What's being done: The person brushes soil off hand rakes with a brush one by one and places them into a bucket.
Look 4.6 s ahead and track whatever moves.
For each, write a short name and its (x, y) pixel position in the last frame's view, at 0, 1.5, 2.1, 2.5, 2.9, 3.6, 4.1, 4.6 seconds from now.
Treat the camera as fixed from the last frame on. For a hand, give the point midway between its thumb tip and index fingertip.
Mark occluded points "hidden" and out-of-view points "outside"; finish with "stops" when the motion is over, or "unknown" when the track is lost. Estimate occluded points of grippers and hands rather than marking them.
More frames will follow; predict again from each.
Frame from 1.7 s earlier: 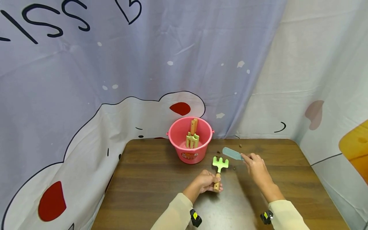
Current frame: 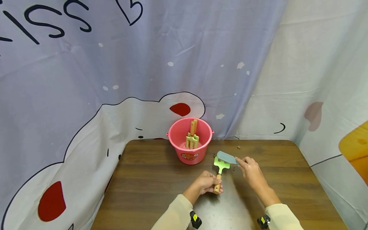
small green hand rake with wooden handle: (220, 172) (219, 172) (215, 169) (212, 166) (212, 166) (215, 168) stops
light blue scrub brush: (235, 161) (241, 159) (244, 160) (244, 158) (243, 159) (231, 166) (235, 164) (240, 159)
left hand: (220, 180) (219, 181) (212, 177) (209, 172) (209, 172) (211, 175) (211, 174) (212, 171)
right hand: (235, 161) (241, 159) (244, 160) (245, 158) (244, 159) (232, 165) (236, 163) (241, 159)

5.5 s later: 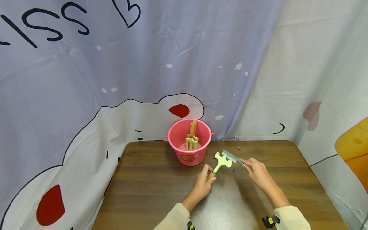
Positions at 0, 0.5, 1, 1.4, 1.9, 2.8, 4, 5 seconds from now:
small green hand rake with wooden handle: (217, 168) (218, 167) (218, 168) (218, 168) (214, 163) (184, 149) (185, 140) (188, 141)
light blue scrub brush: (239, 161) (238, 158) (233, 159) (236, 159) (244, 164) (256, 167) (256, 171) (258, 171)
left hand: (213, 173) (214, 173) (215, 174) (215, 173) (211, 169) (183, 153) (183, 144) (188, 144)
right hand: (240, 161) (239, 158) (235, 159) (238, 159) (245, 164) (257, 168) (257, 172) (259, 172)

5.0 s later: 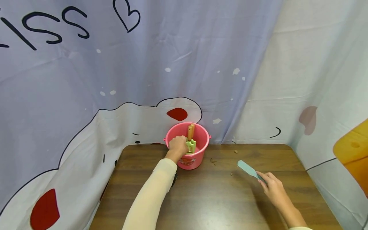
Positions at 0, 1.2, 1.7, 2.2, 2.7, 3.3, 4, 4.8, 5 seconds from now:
light blue scrub brush: (255, 174) (255, 174) (255, 175) (255, 176) (256, 175) (256, 174) (261, 176) (266, 183) (264, 183)
left hand: (186, 147) (187, 142) (187, 140) (187, 138) (184, 139) (179, 137) (172, 165) (170, 178) (171, 179)

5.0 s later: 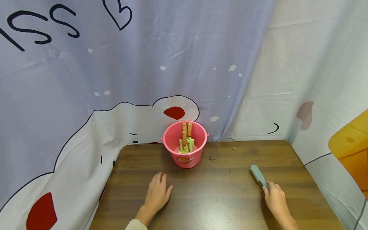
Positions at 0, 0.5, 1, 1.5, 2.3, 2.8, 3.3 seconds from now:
light blue scrub brush: (262, 180) (253, 186) (250, 189) (248, 193) stops
right hand: (264, 183) (255, 189) (252, 194) (250, 195) (258, 182) (258, 177) (259, 179)

